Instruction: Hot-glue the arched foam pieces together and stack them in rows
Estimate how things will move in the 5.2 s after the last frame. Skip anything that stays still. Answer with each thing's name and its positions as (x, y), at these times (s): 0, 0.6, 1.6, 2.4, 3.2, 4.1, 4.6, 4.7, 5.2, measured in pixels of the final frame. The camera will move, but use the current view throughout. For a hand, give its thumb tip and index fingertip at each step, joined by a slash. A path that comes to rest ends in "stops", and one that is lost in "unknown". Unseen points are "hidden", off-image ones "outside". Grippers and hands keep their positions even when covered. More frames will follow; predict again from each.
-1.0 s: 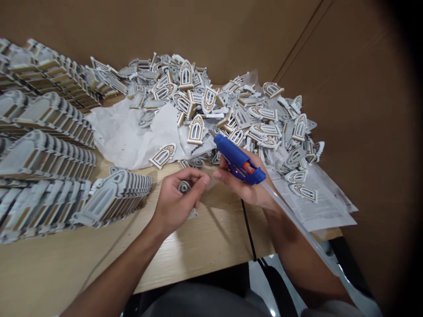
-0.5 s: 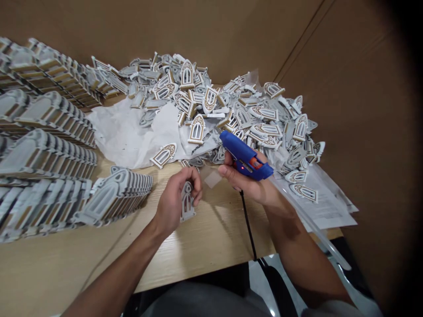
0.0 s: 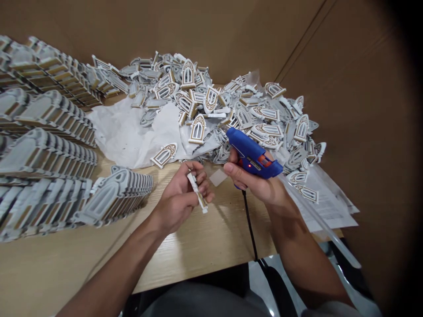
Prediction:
blue hot glue gun: (253, 153) (255, 153) (238, 162) (227, 168) (233, 170) (221, 176) (222, 175) (222, 175) (219, 180)
white and gold arched foam piece: (197, 191) (207, 181) (203, 186) (204, 183) (183, 164) stops
small translucent film piece: (217, 178) (220, 178) (204, 187) (204, 185) (184, 167) stops
left hand: (205, 204)/(200, 171) (212, 181)/(210, 168) (198, 164)/(209, 197) (207, 196)/(209, 191) (197, 172)/(193, 155) (196, 174)/(190, 152) stops
right hand: (221, 167)/(232, 163) (219, 170)/(232, 162) (208, 180)/(221, 167) (204, 180)/(218, 172) (212, 182)/(223, 183) (202, 193)/(222, 189) (201, 189)/(215, 187) (201, 189)/(215, 187) (197, 196)/(211, 188)

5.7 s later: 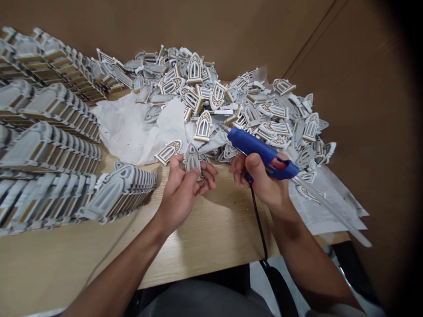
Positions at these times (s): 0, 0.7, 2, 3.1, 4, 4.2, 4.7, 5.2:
blue hot glue gun: (262, 154) (268, 142) (238, 169) (234, 171) (247, 157) (250, 154) (263, 148) (257, 152)
white and gold arched foam piece: (193, 163) (211, 168) (195, 169) (192, 168) (198, 166) (202, 165) (214, 171) (216, 180)
small translucent film piece: (193, 166) (208, 168) (193, 167) (191, 167) (196, 164) (199, 165) (211, 170) (213, 180)
left hand: (206, 168)/(194, 162) (216, 170)/(210, 166) (198, 165)/(195, 170) (196, 166)/(195, 169) (204, 162)/(198, 167) (209, 163)/(202, 165) (217, 176)/(208, 158) (208, 165)/(208, 172)
right hand: (249, 154)/(237, 172) (252, 137)/(247, 157) (228, 185)/(227, 182) (214, 187)/(223, 184) unknown

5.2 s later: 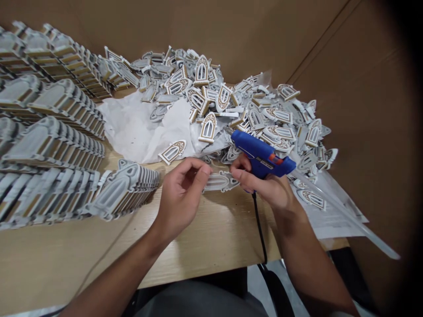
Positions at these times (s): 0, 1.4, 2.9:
blue hot glue gun: (262, 155) (287, 145) hidden
white and gold arched foam piece: (220, 181) (240, 173) (230, 179)
small translucent film piece: (217, 181) (236, 173) (227, 180)
left hand: (213, 166)/(213, 174) (208, 169)/(216, 175) (226, 190)/(222, 177)
right hand: (231, 170)/(249, 173) (254, 161)/(269, 161) unknown

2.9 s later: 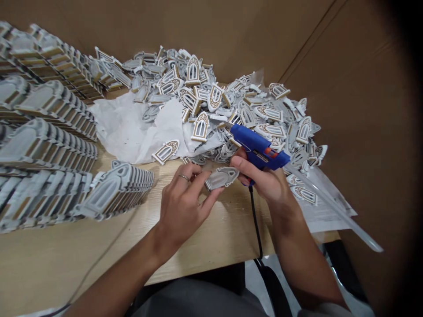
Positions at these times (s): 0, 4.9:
white and gold arched foam piece: (222, 178) (179, 249)
small translucent film piece: (219, 179) (176, 251)
left hand: (218, 188)/(214, 176) (213, 281)/outside

